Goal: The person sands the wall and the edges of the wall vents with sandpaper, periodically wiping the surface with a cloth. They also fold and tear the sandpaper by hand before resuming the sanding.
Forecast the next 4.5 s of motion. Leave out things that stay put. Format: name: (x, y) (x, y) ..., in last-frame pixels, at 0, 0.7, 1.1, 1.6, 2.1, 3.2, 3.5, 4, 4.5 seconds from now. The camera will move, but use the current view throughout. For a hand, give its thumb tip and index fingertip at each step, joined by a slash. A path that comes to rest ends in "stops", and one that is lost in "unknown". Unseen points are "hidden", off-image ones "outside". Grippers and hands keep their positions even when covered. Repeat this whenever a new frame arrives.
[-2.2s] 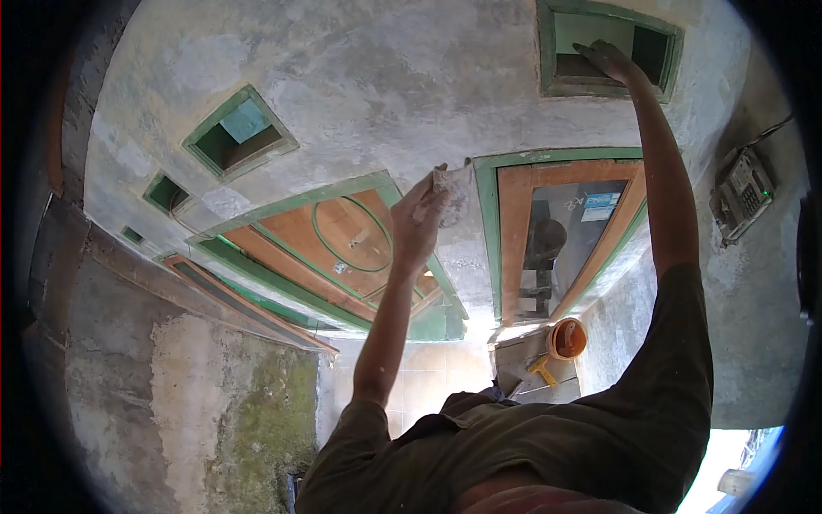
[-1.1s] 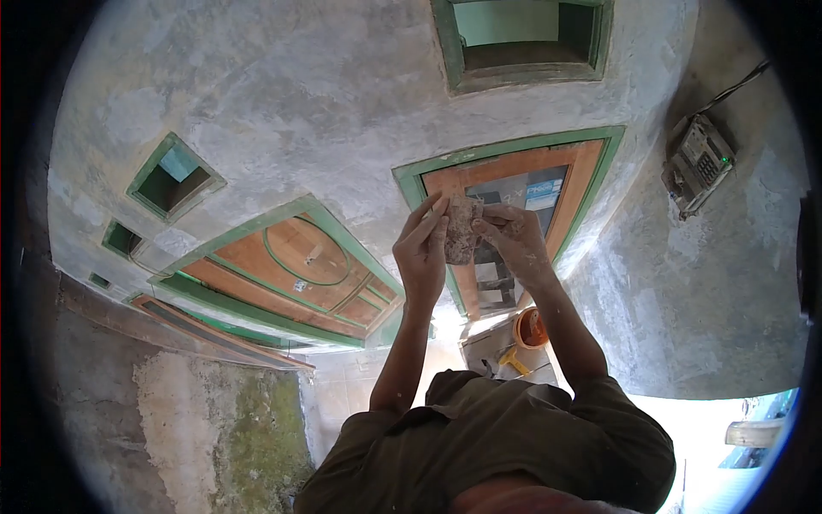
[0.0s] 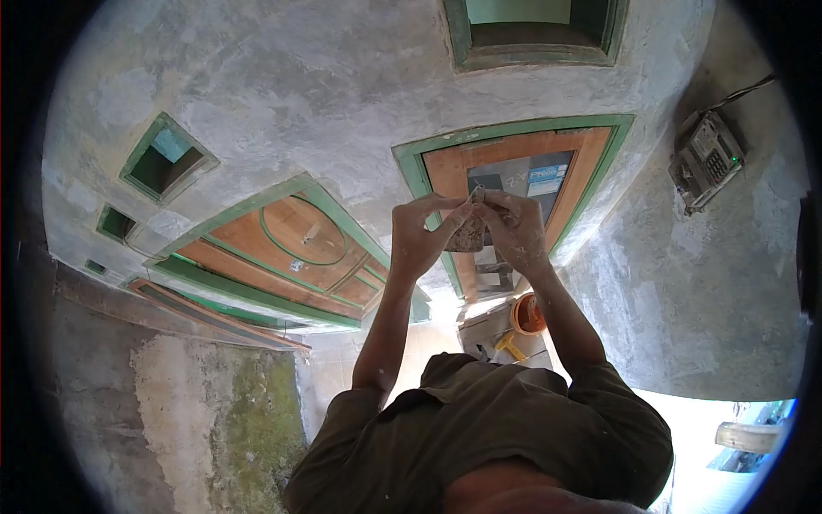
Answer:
folded dusty sandpaper: (467, 227) (473, 227) (493, 200) (495, 212) (489, 218) (319, 207) (252, 155) (398, 75) (297, 19)
left hand: (465, 209)/(465, 199) (455, 189)/(464, 185) (465, 230)/(454, 205) (464, 232)/(459, 218) (449, 231)/(453, 228) (322, 217)/(317, 214) (273, 174)/(254, 161) (389, 106)/(411, 88) (305, 56)/(318, 26)
right hand: (479, 208)/(476, 198) (487, 203)/(481, 195) (489, 211)/(485, 206) (483, 218)/(485, 211) (475, 225)/(471, 218) (521, 15)/(519, 6) (489, 18)/(510, 27) stops

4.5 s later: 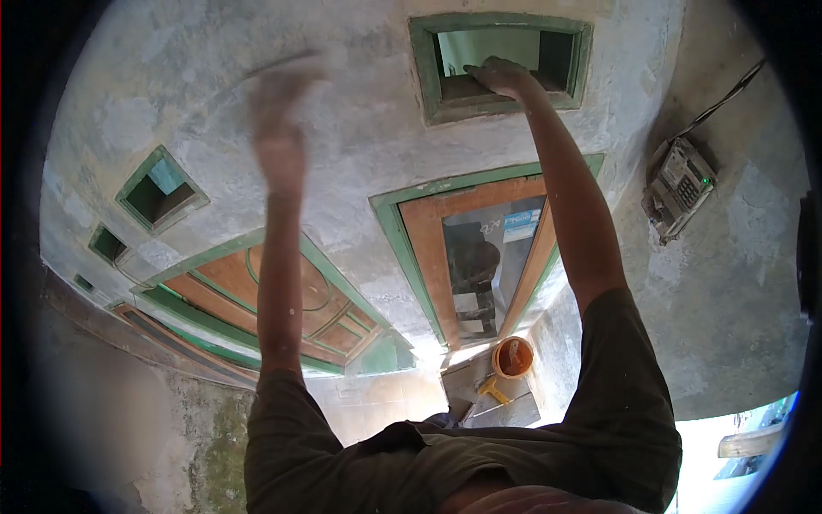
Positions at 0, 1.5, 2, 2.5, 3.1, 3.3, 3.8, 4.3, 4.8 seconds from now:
folded dusty sandpaper: (285, 72) hidden (117, 22) (89, 75) (72, 124) (110, 109) (142, 109) (221, 117) (221, 189)
right hand: (466, 67)/(485, 73) (466, 67)/(489, 74) (469, 75)/(476, 74) (463, 71)/(488, 72) (458, 67)/(486, 70) (463, 73)/(484, 72) (464, 79)/(477, 70) (483, 74)/(466, 64) (482, 74)/(487, 74)

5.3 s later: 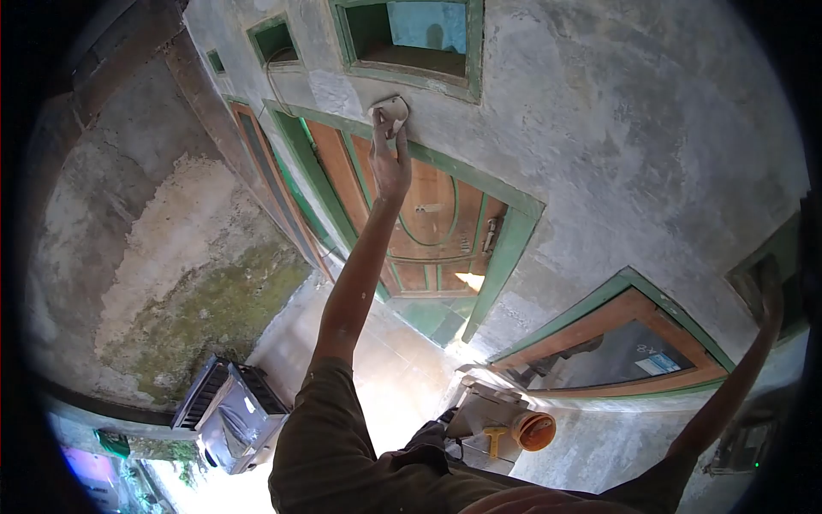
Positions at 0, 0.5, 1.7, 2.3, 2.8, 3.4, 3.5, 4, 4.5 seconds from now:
folded dusty sandpaper: (390, 112) (391, 105) (371, 109) (302, 76) (297, 83) (333, 104) (365, 115) (463, 156) (539, 165)
left hand: (405, 130)/(389, 114) (397, 121)/(394, 102) (366, 118)/(367, 123) (308, 79)/(319, 85) (303, 81)/(308, 85) (341, 108)/(347, 112) (366, 122)/(358, 112) (450, 170)/(449, 146) (507, 176)/(514, 161)
right hand: (762, 267)/(762, 257) (763, 293)/(763, 285) (762, 278)/(764, 270) (761, 283)/(764, 273) (762, 282)/(765, 271) (759, 279)/(763, 265) (757, 278)/(762, 263) (757, 270)/(762, 255) (744, 242)/(749, 225)

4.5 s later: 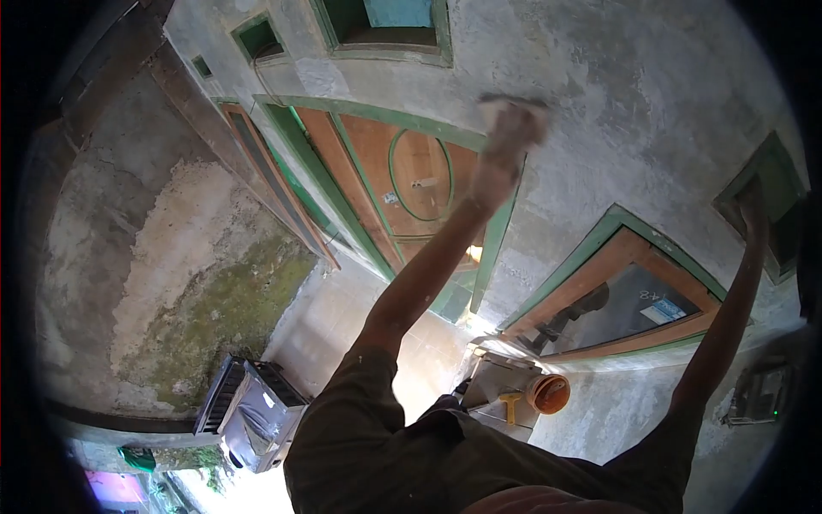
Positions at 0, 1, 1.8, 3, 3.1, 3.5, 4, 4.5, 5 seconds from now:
folded dusty sandpaper: (515, 117) (484, 75) outside outside outside outside outside (488, 81) (529, 110)
left hand: (486, 130)/(491, 115) (481, 104)/(499, 78) (447, 15)/outside outside outside outside outside (474, 107)/(499, 72) (519, 140)/(548, 116)
right hand: (735, 184)/(737, 167) (725, 171)/(724, 163) (725, 171)/(726, 162) (724, 179)/(724, 167) (721, 176)/(722, 161) (727, 181)/(728, 168) (722, 179)/(725, 165) (721, 171)/(721, 164) (722, 171)/(723, 161)

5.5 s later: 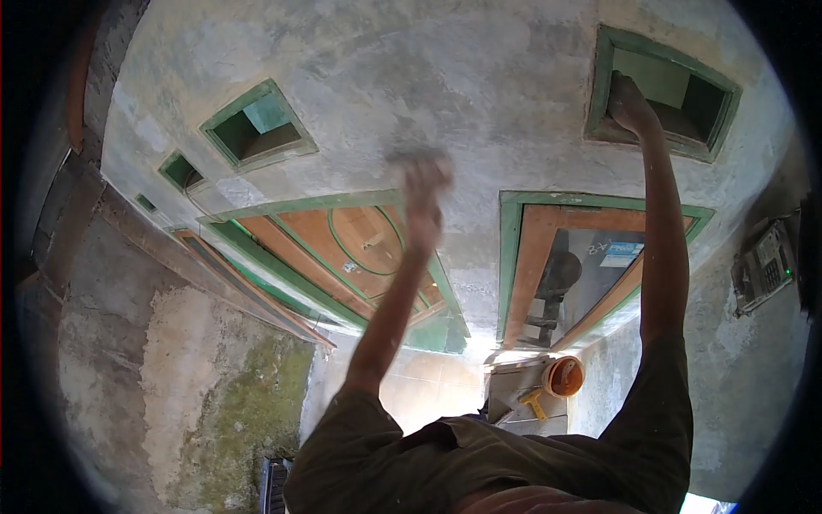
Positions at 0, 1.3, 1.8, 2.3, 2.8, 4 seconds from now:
folded dusty sandpaper: (421, 170) (494, 201) (542, 179) (343, 283) (386, 308) (245, 196)
left hand: (437, 196)/(440, 164) (479, 222)/(499, 203) (551, 204)/(563, 182) (334, 280)/(339, 274) (367, 311)/(374, 298) (250, 198)/(257, 199)
right hand: (604, 93)/(597, 82) (598, 87)/(598, 87) (598, 89)/(600, 89) (607, 92)/(603, 81) (625, 90)/(622, 77) (671, 112)/(670, 96)

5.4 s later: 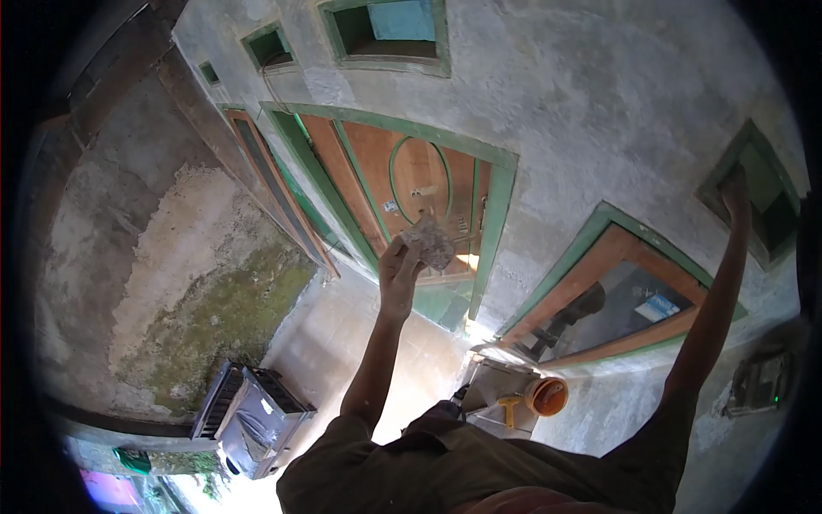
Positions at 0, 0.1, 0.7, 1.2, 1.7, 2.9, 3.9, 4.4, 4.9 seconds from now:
folded dusty sandpaper: (429, 243) (402, 228) (334, 88) (483, 247) (475, 287) (317, 92) (299, 73) (324, 80) (362, 85)
left hand: (414, 247)/(422, 235) (392, 234)/(398, 220) (340, 89)/(339, 87) (466, 240)/(468, 225) (457, 269)/(468, 253) (321, 95)/(322, 98) (305, 76)/(310, 77) (331, 86)/(334, 78) (374, 93)/(373, 82)
right hand: (719, 173)/(720, 162) (726, 181)/(728, 170) (736, 193)/(743, 176) (717, 179)/(717, 164) (707, 158)/(709, 152) unknown

